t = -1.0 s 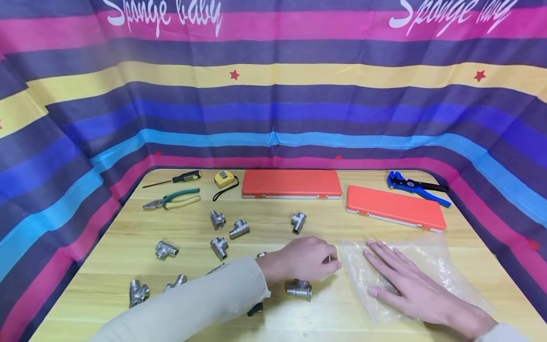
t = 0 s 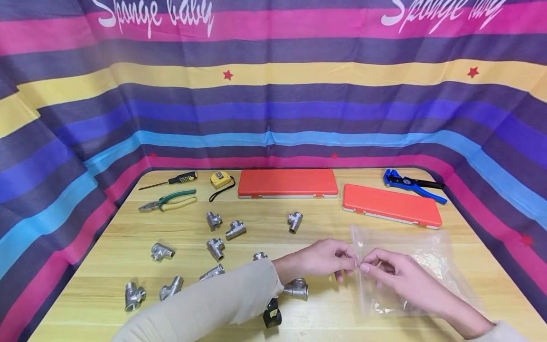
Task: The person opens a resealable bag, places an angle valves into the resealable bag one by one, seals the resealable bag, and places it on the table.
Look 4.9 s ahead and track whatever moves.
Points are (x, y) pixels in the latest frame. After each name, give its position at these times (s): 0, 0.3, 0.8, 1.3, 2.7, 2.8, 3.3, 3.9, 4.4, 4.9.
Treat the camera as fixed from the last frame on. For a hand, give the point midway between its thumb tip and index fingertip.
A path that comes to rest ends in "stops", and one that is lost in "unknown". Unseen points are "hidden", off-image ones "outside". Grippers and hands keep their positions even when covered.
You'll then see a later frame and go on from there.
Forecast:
clear resealable plastic bag: (410, 272) (411, 276) (405, 272) (405, 276) (394, 258) (390, 256) (389, 252) (379, 261) (375, 257) (373, 260)
left hand: (359, 272) (362, 274) (346, 266) (353, 263) (342, 257) (337, 255) (340, 249) (346, 258) (351, 245) (360, 256)
right hand: (364, 271) (365, 276) (378, 272) (361, 267) (360, 279) (363, 278) (363, 274) (392, 247) (389, 253) (392, 258)

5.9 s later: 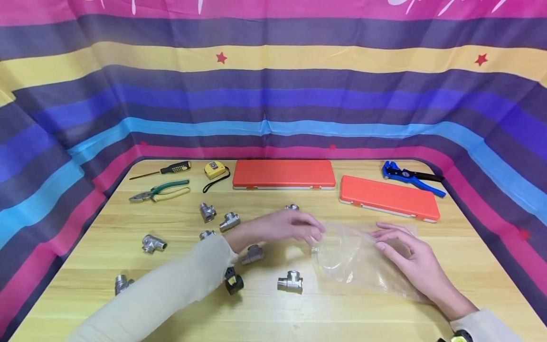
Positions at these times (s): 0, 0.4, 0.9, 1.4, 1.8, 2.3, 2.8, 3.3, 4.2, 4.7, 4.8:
silver angle valve: (291, 208) (292, 214) (293, 219) (315, 242) (337, 259) (352, 258) (367, 263) stops
silver angle valve: (291, 282) (291, 282) (291, 282) (291, 282) (291, 282) (291, 282) (291, 282) (291, 282) (311, 246) (341, 252) (347, 253)
left hand: (320, 233) (286, 212) (289, 218) (309, 240) (331, 257) (349, 259) (327, 254) (282, 291) (303, 252) (333, 257) (337, 257)

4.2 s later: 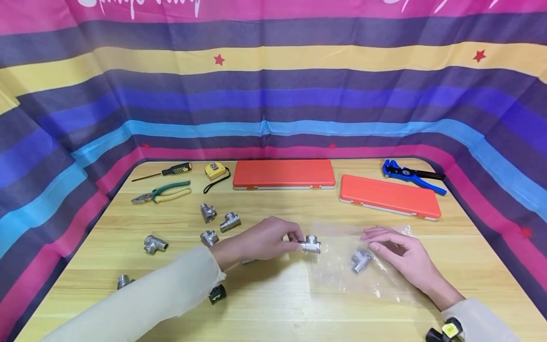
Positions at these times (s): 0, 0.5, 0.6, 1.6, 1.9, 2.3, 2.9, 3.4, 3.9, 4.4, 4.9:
silver angle valve: (309, 245) (340, 250) (346, 251) (354, 248) stops
silver angle valve: (253, 253) (253, 253) (253, 253) (253, 257) (263, 253) (311, 251) (352, 265) (359, 276) stops
silver angle valve: (209, 238) (209, 238) (209, 238) (209, 238) (209, 238) (209, 238) (209, 238) (209, 241) (209, 243) (212, 244) (277, 244)
left hand: (302, 250) (332, 255) (336, 255) (242, 265) (254, 257) (302, 254) (345, 263) (249, 230) (202, 242) (206, 243) (273, 247)

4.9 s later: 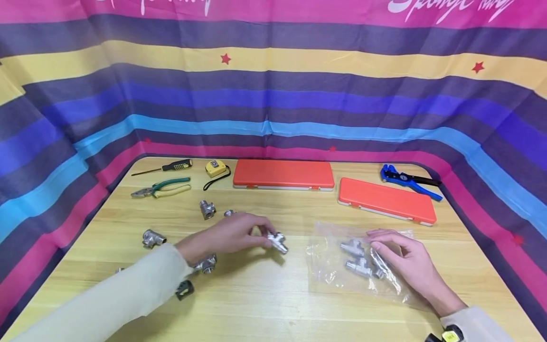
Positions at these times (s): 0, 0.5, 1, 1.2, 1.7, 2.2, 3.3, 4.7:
silver angle valve: (277, 242) (334, 259) (352, 271) (352, 271) (352, 271) (352, 271) hidden hidden
silver angle valve: (229, 213) (229, 213) (229, 213) (229, 213) (231, 218) (248, 220) (358, 257) (358, 257)
silver angle valve: (208, 209) (208, 209) (208, 209) (208, 209) (208, 209) (208, 209) (208, 209) (249, 220)
left hand: (272, 245) (327, 260) (324, 261) (290, 242) (224, 225) (239, 228) (324, 255) (238, 226)

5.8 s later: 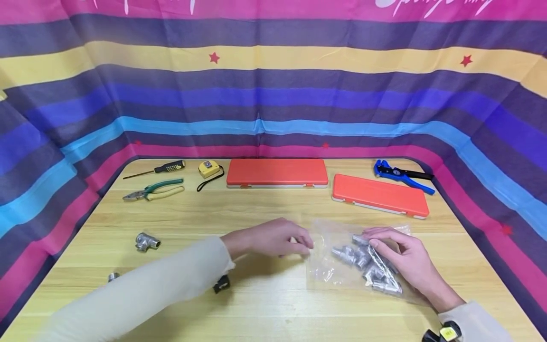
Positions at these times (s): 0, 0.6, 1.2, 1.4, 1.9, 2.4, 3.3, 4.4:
silver angle valve: (199, 265) (199, 265) (201, 264) (217, 255) (300, 251) (345, 248) (355, 255) (355, 255)
left hand: (310, 256) (215, 256) (191, 273) (208, 260) (290, 253) (328, 255) (220, 243) (138, 289)

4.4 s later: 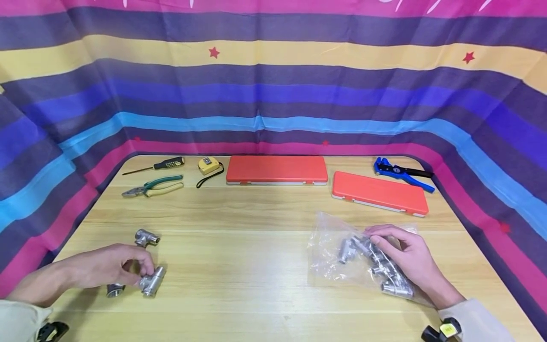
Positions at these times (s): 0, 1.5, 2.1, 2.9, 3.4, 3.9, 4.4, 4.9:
silver angle valve: (152, 281) (324, 247) (344, 257) stops
silver angle valve: (146, 238) (146, 238) (146, 238) (147, 237) (147, 240) (157, 237) (226, 233) (302, 240)
left hand: (138, 285) (316, 249) (321, 246) (138, 233) (133, 246) (142, 238) (211, 234) (289, 242)

